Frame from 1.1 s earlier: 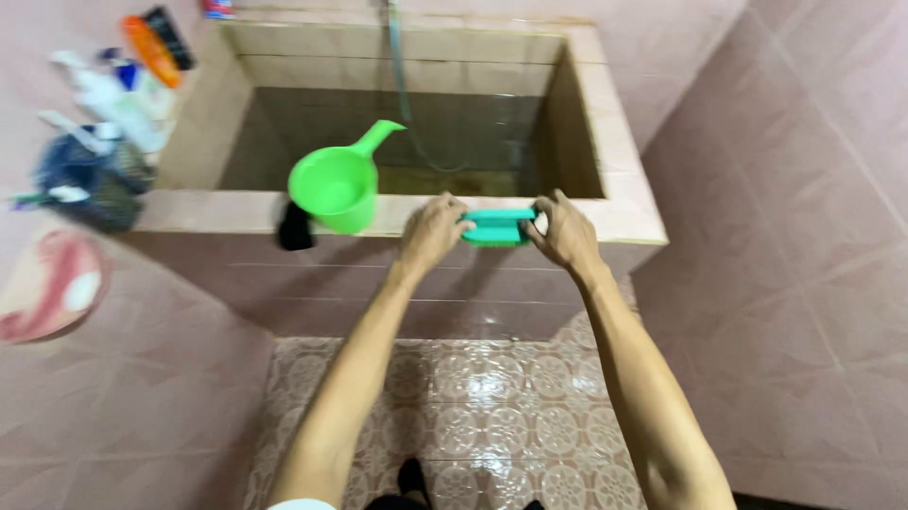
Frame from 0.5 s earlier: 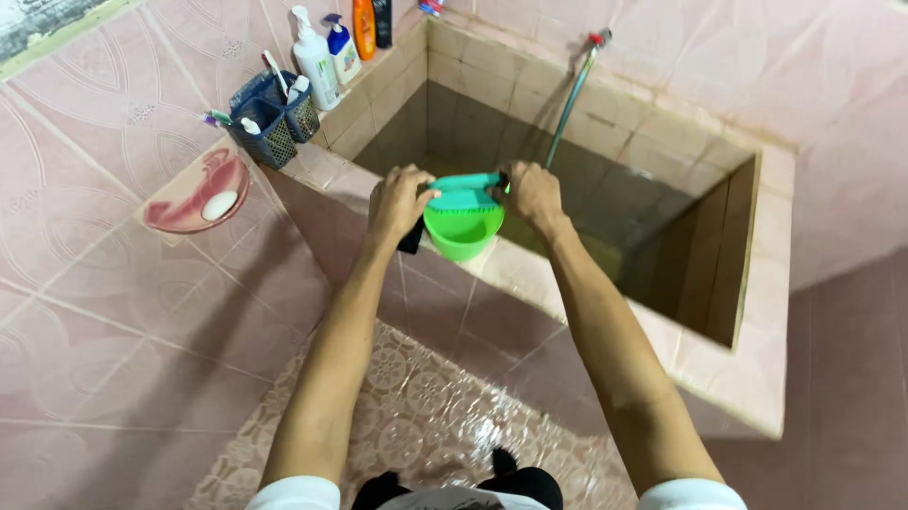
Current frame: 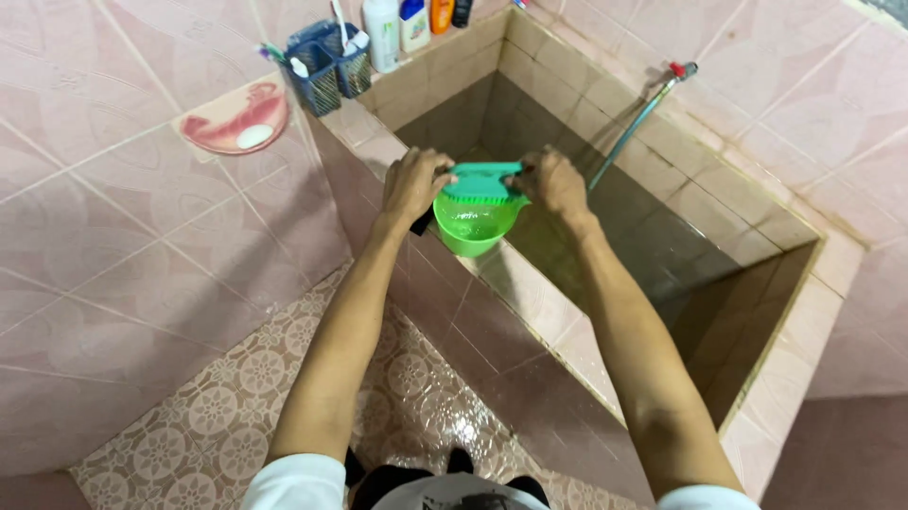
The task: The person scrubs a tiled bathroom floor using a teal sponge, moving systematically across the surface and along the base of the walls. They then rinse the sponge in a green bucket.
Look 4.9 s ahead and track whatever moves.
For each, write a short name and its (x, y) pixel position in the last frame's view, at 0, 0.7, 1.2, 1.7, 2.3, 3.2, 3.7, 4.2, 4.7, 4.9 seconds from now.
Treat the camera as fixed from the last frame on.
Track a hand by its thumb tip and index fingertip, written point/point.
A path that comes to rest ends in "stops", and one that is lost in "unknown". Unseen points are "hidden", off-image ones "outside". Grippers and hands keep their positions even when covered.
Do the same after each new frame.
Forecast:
teal and green scrub brush: (482, 181) (482, 214) (382, 223) (292, 329) (61, 467) (147, 492) (275, 422) (417, 355) (444, 311) (438, 300)
green plastic water dipper: (474, 220) (474, 220) (457, 233) (350, 293) (102, 441) (106, 447) (288, 387) (460, 325) (515, 251) (529, 267)
left hand: (454, 179)/(454, 162) (465, 207)/(469, 195) (363, 224)/(361, 216) (294, 320)/(287, 302) (67, 492)/(76, 453) (114, 471)/(114, 453) (268, 397)/(266, 379) (426, 326)/(424, 313) (455, 293)/(457, 278) (445, 296)/(451, 284)
right hand: (512, 185)/(519, 169) (498, 222)/(509, 195) (487, 241)/(501, 244) (375, 309)/(407, 293) (133, 459)/(175, 414) (142, 471)/(179, 431) (321, 422)/(349, 400) (489, 372)/(509, 360) (531, 322)/(553, 317) (548, 315)/(568, 318)

